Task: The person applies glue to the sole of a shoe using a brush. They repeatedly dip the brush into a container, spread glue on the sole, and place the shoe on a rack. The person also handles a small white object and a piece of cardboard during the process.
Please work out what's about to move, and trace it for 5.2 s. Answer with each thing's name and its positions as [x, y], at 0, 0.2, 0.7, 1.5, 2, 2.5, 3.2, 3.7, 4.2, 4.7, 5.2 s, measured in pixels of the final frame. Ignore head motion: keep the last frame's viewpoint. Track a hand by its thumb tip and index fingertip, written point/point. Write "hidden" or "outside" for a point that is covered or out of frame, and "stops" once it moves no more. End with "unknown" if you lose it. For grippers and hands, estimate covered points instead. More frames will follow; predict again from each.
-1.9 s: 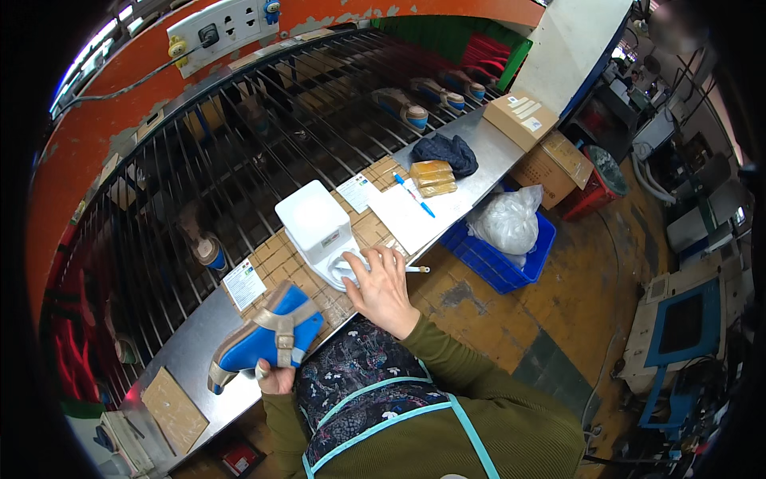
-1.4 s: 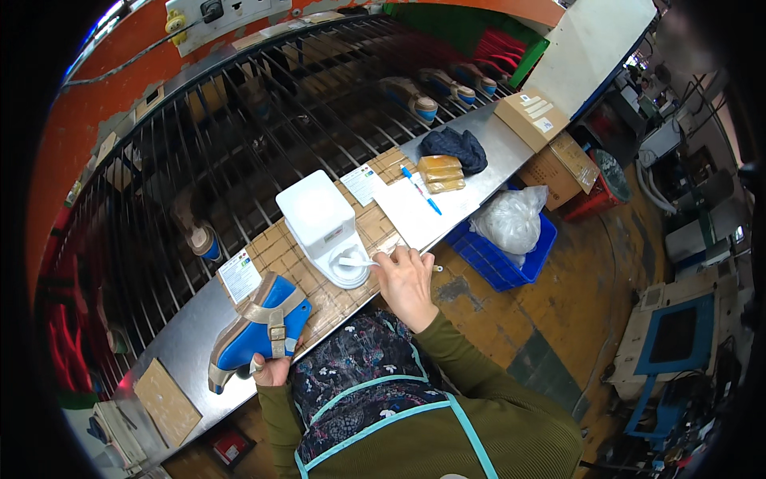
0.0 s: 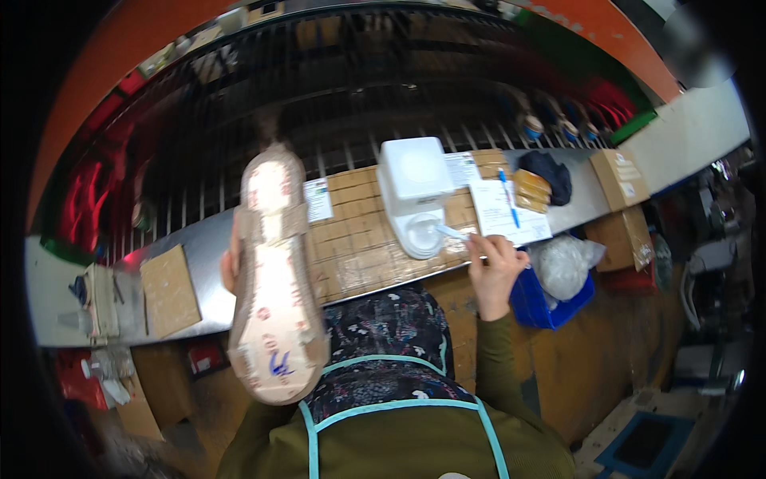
tan sandal on blue last: [276, 275] [304, 266] [300, 271] [341, 267] [459, 100] [430, 108] [410, 110] stops
tan sandal on blue last: [524, 116] [524, 116] [524, 116] [524, 116] [524, 116] [524, 116] [518, 111] [494, 76] hidden hidden hidden
tan sandal on blue last: [560, 121] [560, 121] [560, 121] [560, 121] [560, 121] [560, 121] [560, 121] [560, 121] [555, 117] [544, 99] [573, 102]
left hand: [222, 257]/[260, 221] [295, 255]/[264, 217] [314, 269]/[270, 230] [327, 312]/[355, 235] [267, 271]/[316, 259] [281, 272]/[309, 250] [280, 267]/[308, 248] [268, 251]/[294, 248] [264, 263]/[286, 261] [271, 272]/[293, 266] [273, 290]/[326, 258]
right hand: [471, 245]/[474, 239] [467, 250]/[471, 244] [459, 244]/[462, 240] [412, 321]/[385, 242] [497, 114]/[487, 100] [425, 119]/[444, 101] [532, 124]/[541, 138] [499, 76]/[516, 85] [548, 134]/[576, 136] [541, 115]/[563, 108] [586, 142]/[598, 140]

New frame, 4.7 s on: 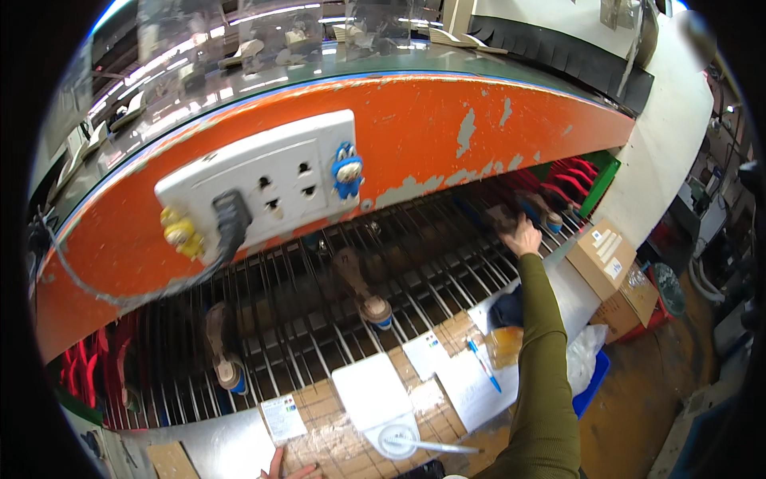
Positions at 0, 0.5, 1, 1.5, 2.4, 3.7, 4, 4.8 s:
tan sandal on blue last: [499, 220] [479, 416] outside outside outside outside outside outside
white glue toothbrush: [433, 445] [433, 445] [433, 445] [435, 437] [441, 436] outside outside outside
left hand: [271, 467]/[291, 455] outside/[314, 464] outside/[323, 475] outside outside/[187, 459] outside outside outside
right hand: [502, 232]/[522, 214] [533, 363]/[555, 330] outside [428, 435]/[435, 425] [440, 430]/[442, 433] [334, 474]/[329, 468] [337, 473]/[330, 474] [334, 478]/[326, 476]

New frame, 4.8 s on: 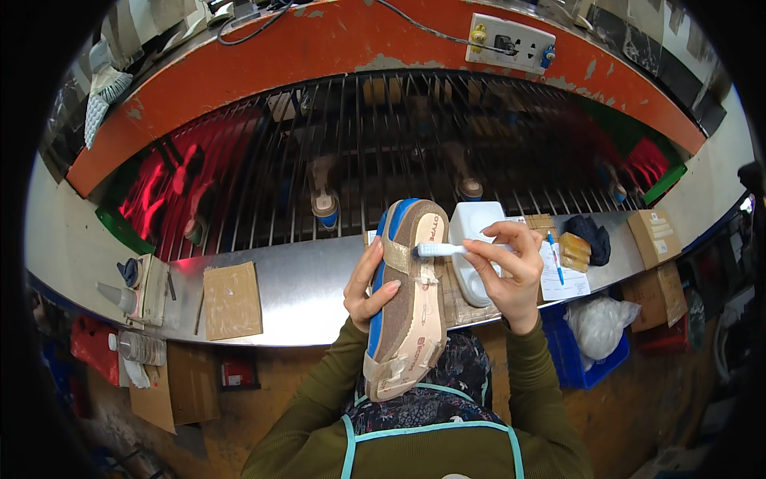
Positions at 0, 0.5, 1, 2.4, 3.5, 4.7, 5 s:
tan sandal on blue last: [406, 299] [395, 294] [394, 298] [391, 276] [372, 267] [359, 262] [360, 265]
white glue toothbrush: [462, 249] [451, 281] [444, 294] [429, 325] [437, 311] [427, 307] [421, 299]
left hand: [405, 291]/[395, 284] [377, 286]/[364, 253] [383, 290]/[372, 274] [394, 267]/[375, 249] [383, 260]/[358, 234] [370, 254]/[345, 226] [366, 256]/[346, 232]
right hand: [465, 257]/[468, 243] [453, 285]/[453, 271] [446, 302]/[448, 287] [432, 329]/[433, 319] [437, 314]/[436, 303] [426, 310]/[425, 300] [425, 307]/[425, 297]

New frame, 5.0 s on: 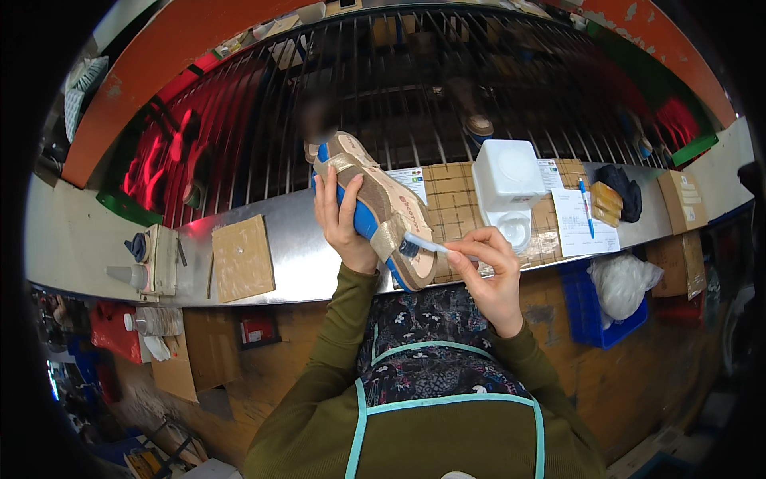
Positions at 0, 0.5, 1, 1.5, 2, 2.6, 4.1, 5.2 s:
tan sandal on blue last: [377, 211] [380, 207] [401, 204] [392, 214] [391, 231] [395, 238] [365, 228] [379, 254]
white glue toothbrush: [446, 250] [446, 258] [459, 273] [445, 287] [466, 275] [467, 283] [489, 264] [535, 253]
left hand: [384, 200]/[358, 174] [389, 195]/[355, 167] [405, 194]/[374, 163] [404, 208]/[377, 168] [404, 221]/[386, 176] [406, 234]/[395, 180] [370, 228]/[342, 186] [330, 240]/[369, 219]
right hand: [451, 258]/[450, 246] [448, 266]/[451, 250] [455, 282]/[456, 271] [455, 287]/[451, 278] [462, 289]/[464, 279] [462, 296]/[470, 284] [488, 265]/[489, 256] [534, 251]/[531, 255]

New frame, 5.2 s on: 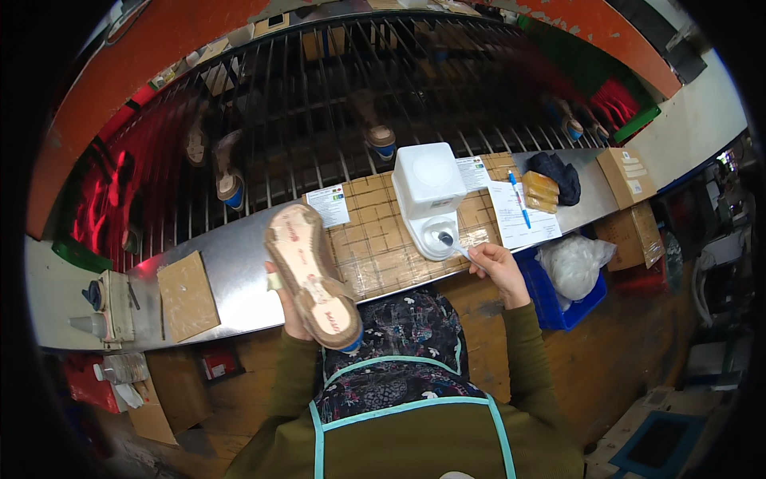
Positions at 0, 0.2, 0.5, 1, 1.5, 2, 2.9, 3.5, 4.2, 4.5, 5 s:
tan sandal on blue last: [312, 277] [339, 273] [347, 269] [345, 277] [341, 278] [345, 274] [339, 262] [313, 265] [307, 264] [302, 259] [308, 245]
white glue toothbrush: [470, 253] [452, 223] [398, 253] [375, 231] [373, 238] [383, 258] [384, 237] [368, 266] [360, 280] [381, 303] [386, 272]
left hand: [263, 269]/[299, 242] [292, 260]/[333, 244] [323, 285]/[344, 248] [329, 297]/[340, 260] [308, 283]/[340, 251] [305, 269]/[345, 252] [296, 246]/[339, 228] [264, 250]/[310, 226] [266, 251]/[303, 237] [262, 246]/[299, 231] [267, 233]/[303, 212]
right hand: [469, 251]/[467, 255] [454, 232]/[456, 227] [400, 260]/[399, 242] [380, 239]/[377, 227] [379, 242]/[374, 231] [383, 264]/[379, 251] [385, 248]/[383, 235] [372, 270]/[371, 258] [364, 286]/[361, 274] [381, 305]/[377, 294] [385, 291]/[383, 278]

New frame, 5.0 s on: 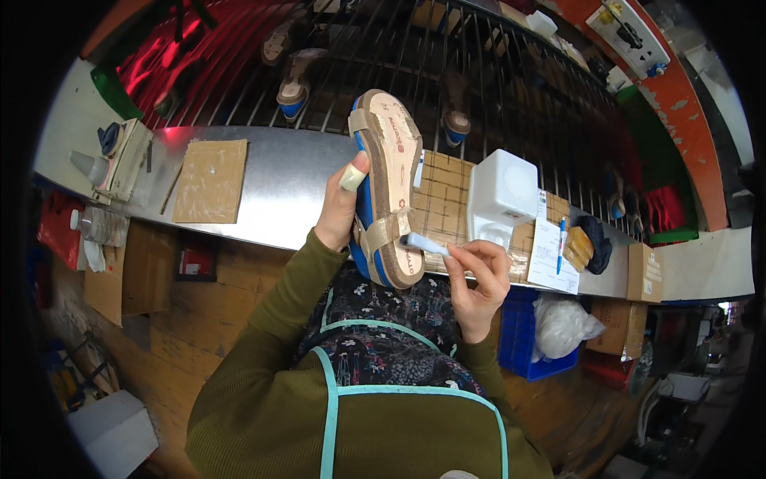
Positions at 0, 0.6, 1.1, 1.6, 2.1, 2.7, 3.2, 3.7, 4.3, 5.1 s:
tan sandal on blue last: [385, 189] [390, 185] [392, 194] [382, 206] [378, 205] [388, 218] [384, 215] [413, 197] [535, 166] [538, 150]
white glue toothbrush: [448, 251] [447, 270] [438, 251] [428, 260] [411, 286] [409, 286] [469, 195] [481, 250] [575, 234] [568, 161]
left hand: [357, 155]/[390, 156] [360, 134]/[398, 137] [358, 142]/[400, 149] [349, 154]/[392, 160] [346, 162]/[387, 167] [364, 176]/[396, 181] [358, 189]/[391, 189] [350, 165]/[398, 166] [360, 192]/[394, 182] [308, 193]/[341, 184]
right hand: [436, 268]/[444, 255] [439, 275]/[448, 262] [435, 263]/[441, 248] [428, 268]/[434, 254] [410, 294]/[418, 279] [412, 288]/[417, 275] [467, 203]/[473, 194] [430, 261]/[464, 250] [568, 223]/[563, 208] [541, 151]/[561, 163]

